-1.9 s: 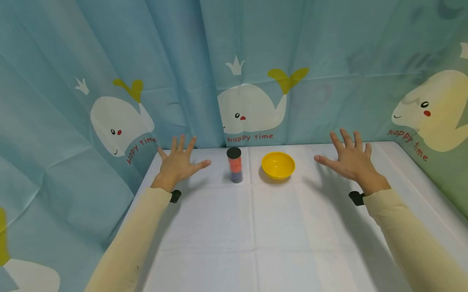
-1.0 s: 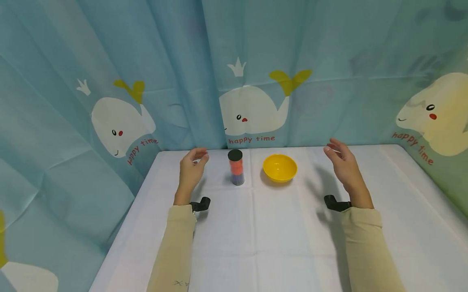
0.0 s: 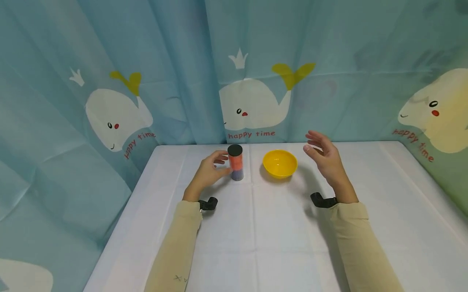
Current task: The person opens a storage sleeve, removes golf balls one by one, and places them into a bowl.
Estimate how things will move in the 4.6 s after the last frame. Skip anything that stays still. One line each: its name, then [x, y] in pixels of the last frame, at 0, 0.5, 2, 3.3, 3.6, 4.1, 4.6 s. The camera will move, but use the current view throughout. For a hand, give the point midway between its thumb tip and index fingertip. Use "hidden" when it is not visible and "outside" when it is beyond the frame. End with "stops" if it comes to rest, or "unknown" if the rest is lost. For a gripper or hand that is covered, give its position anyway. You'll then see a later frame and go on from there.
clear plastic golf ball tube: [236, 165] [236, 164] [248, 160] [252, 164] [252, 165] [254, 158] [256, 158]
round black tube cap: [235, 150] [234, 149] [256, 148] [267, 155] [268, 154] [275, 150] [276, 150]
orange golf ball: [235, 159] [235, 158] [251, 156] [259, 160] [259, 160] [264, 154] [266, 154]
orange golf ball: [237, 166] [236, 166] [247, 164] [251, 166] [250, 166] [254, 159] [255, 159]
purple golf ball: [237, 174] [237, 175] [241, 168] [243, 169] [242, 169] [243, 164] [244, 164]
left hand: [230, 161] [237, 167] [251, 165] [255, 170] [253, 169] [250, 163] [251, 163]
right hand: [307, 139] [298, 140] [276, 147] [265, 155] [266, 156] [273, 151] [275, 151]

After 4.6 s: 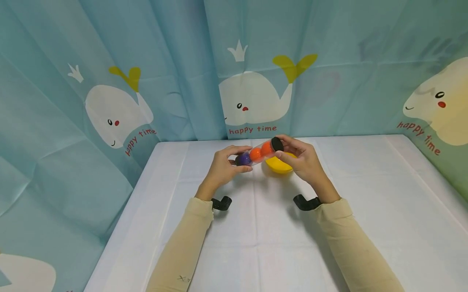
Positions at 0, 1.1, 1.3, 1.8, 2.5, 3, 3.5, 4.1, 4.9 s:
clear plastic golf ball tube: [257, 153] [257, 158] [257, 158] [256, 155] [241, 145] [234, 141] stops
round black tube cap: [277, 144] [276, 148] [277, 149] [285, 143] [272, 148] [262, 154] [254, 166] [255, 175] [255, 181]
orange golf ball: [267, 148] [267, 153] [267, 153] [267, 149] [250, 137] [242, 133] [240, 134] [239, 134] [243, 137]
orange golf ball: [256, 154] [256, 158] [255, 160] [255, 156] [240, 147] [233, 144] [231, 144] [231, 144] [234, 146]
purple golf ball: [245, 159] [245, 163] [245, 165] [246, 162] [231, 154] [225, 151] [223, 151] [223, 152] [226, 154]
left hand: [252, 158] [251, 164] [251, 165] [252, 162] [237, 152] [229, 149] stops
right hand: [276, 145] [276, 149] [276, 149] [283, 144] [272, 149] [262, 156] [252, 167] [253, 178] [253, 179]

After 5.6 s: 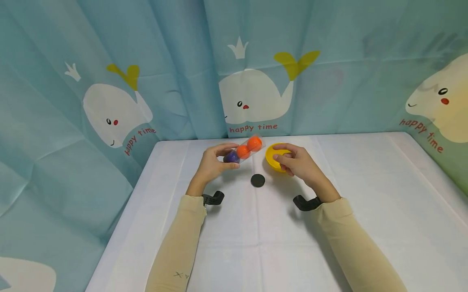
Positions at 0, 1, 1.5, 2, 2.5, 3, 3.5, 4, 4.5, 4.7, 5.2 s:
orange golf ball: [254, 144] [262, 148] [263, 151] [264, 153] [263, 154] [261, 154] [262, 154] [263, 154] [270, 154] [271, 153] [266, 154]
orange golf ball: [244, 152] [248, 154] [249, 155] [249, 156] [248, 156] [246, 154] [246, 154] [248, 154] [254, 154] [256, 154] [248, 154]

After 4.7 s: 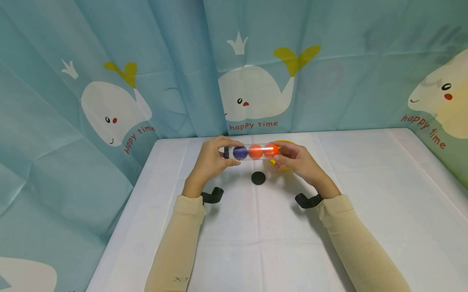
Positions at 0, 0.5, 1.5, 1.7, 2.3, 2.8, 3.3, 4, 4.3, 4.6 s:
orange golf ball: [271, 151] [266, 151] [276, 149] [276, 148] [279, 147] [283, 145] [290, 142] [294, 144] stops
right hand: [271, 152] [270, 152] [273, 151] [274, 150] [277, 148] [281, 145] [289, 141] [292, 143] stops

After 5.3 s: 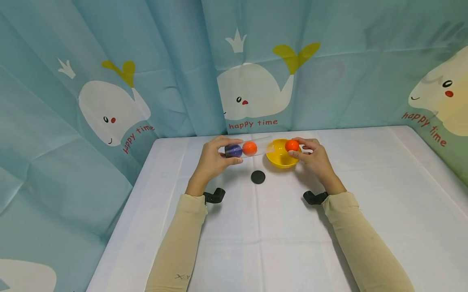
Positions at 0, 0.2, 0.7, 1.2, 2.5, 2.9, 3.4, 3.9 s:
orange golf ball: [292, 147] [291, 147] [289, 150] [282, 160] stops
orange golf ball: [250, 148] [250, 148] [249, 147] [249, 147] [249, 148] [249, 149] [262, 148] [273, 148]
purple golf ball: [235, 151] [235, 151] [235, 150] [235, 150] [235, 150] [234, 150] [243, 149] [257, 148]
right hand: [291, 145] [290, 146] [289, 148] [292, 148] [281, 147] [274, 150] stops

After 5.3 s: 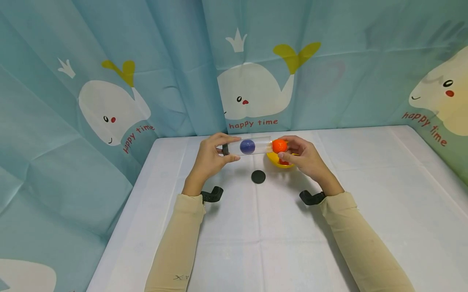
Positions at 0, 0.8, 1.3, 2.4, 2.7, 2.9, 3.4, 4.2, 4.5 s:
orange golf ball: [279, 146] [284, 143] [289, 141] [297, 142] [296, 144] [296, 145] [294, 147] [284, 151] [284, 151]
purple golf ball: [247, 147] [233, 148] stops
right hand: [279, 148] [283, 144] [289, 142] [296, 142] [296, 144] [296, 146] [294, 148] [297, 146] [299, 145]

